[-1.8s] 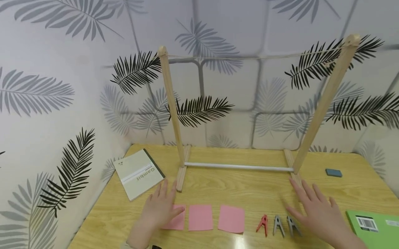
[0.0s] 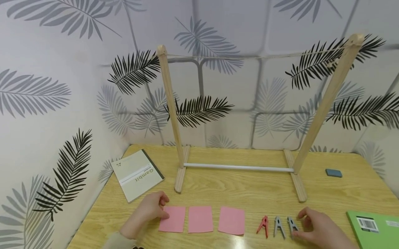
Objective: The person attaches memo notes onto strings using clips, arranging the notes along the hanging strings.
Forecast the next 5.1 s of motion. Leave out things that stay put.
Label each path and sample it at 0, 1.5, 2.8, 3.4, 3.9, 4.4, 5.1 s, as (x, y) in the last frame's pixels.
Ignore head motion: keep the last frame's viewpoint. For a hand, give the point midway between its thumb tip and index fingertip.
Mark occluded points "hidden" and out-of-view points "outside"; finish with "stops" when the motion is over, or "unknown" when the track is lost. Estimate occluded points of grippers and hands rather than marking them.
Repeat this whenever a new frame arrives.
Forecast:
pink memo note: (173, 219) (172, 224) (184, 184) (193, 152) (199, 124) (197, 105) (198, 91)
gray clothespin: (292, 226) (294, 225) (283, 158) (264, 120) (245, 89) (232, 62) (212, 45)
left hand: (172, 203) (169, 205) (180, 164) (188, 134) (193, 108) (190, 93) (190, 79)
right hand: (286, 218) (289, 222) (280, 157) (263, 120) (246, 90) (234, 66) (216, 46)

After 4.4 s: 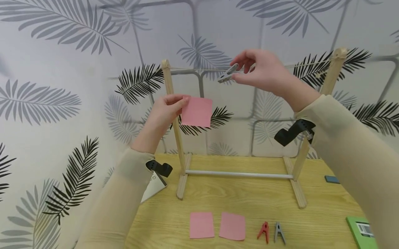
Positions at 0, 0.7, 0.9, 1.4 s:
pink memo note: (197, 111) (199, 99) (199, 97) (201, 91)
gray clothespin: (229, 73) (211, 59) (210, 57) (203, 56)
left hand: (191, 101) (191, 89) (191, 87) (193, 83)
right hand: (231, 77) (214, 59) (212, 58) (203, 56)

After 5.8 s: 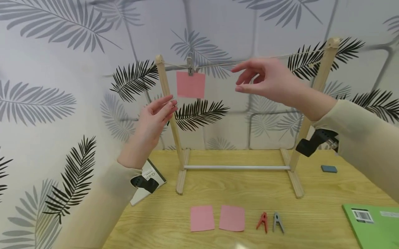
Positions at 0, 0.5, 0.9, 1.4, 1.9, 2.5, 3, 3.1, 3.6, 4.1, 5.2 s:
left hand: (176, 102) (186, 130) (194, 147) (199, 165) (200, 182) (198, 192) (197, 197) stops
right hand: (233, 85) (246, 122) (250, 140) (259, 164) (263, 184) (271, 199) (272, 205) (272, 206) (270, 210) (271, 213) (275, 216)

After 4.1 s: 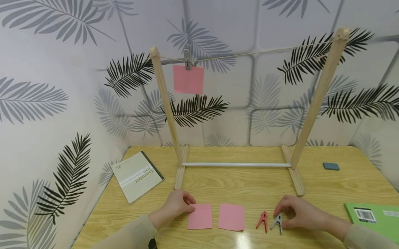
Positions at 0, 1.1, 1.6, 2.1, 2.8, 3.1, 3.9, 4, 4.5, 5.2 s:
pink memo note: (200, 216) (200, 215) (201, 204) (203, 193) (206, 177) (207, 173) (209, 163) (210, 161) (217, 157) (229, 137)
gray clothespin: (277, 222) (282, 224) (285, 209) (280, 191) (281, 163) (280, 159) (272, 149) (272, 147) (269, 142) (268, 112)
left hand: (196, 200) (195, 199) (195, 190) (197, 180) (198, 164) (200, 161) (202, 150) (204, 148) (210, 143) (221, 125)
right hand: (272, 212) (276, 216) (278, 203) (277, 184) (277, 159) (276, 153) (268, 145) (267, 144) (264, 137) (265, 108)

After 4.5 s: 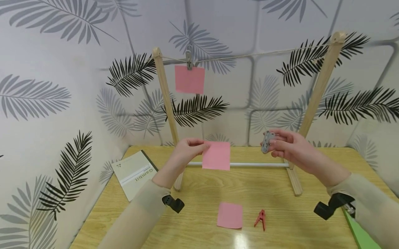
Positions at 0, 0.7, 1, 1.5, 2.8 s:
pink memo note: (216, 156) (229, 136) (231, 126) (235, 107) (239, 83)
gray clothespin: (267, 142) (267, 112) (266, 95) (260, 71) (246, 41)
left hand: (210, 143) (220, 124) (223, 115) (225, 99) (229, 77)
right hand: (263, 136) (264, 108) (263, 93) (258, 71) (243, 43)

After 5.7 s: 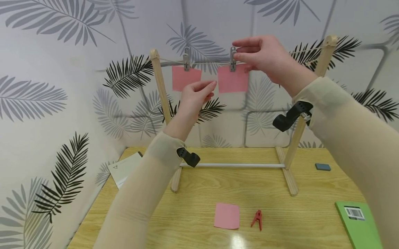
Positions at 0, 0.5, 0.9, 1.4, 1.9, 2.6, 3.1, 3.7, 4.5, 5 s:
left hand: (215, 85) (212, 89) (208, 95) (211, 105) (216, 122) (216, 142) (217, 156) (218, 168) (219, 182) (219, 188)
right hand: (231, 58) (235, 56) (246, 56) (251, 80) (251, 107) (250, 138) (250, 156) (252, 170) (253, 189) (253, 197)

